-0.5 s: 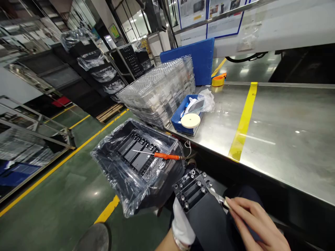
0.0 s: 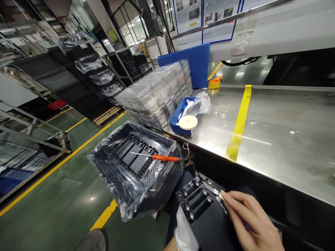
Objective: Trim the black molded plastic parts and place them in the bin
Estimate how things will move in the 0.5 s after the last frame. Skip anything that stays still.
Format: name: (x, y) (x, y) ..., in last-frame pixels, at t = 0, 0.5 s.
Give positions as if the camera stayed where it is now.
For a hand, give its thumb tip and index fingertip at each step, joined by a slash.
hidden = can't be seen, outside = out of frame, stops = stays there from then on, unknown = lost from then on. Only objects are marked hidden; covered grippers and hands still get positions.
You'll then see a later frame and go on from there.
slim metal trimming knife: (221, 196) (228, 197)
right hand: (230, 208)/(223, 195) (239, 210)/(229, 196)

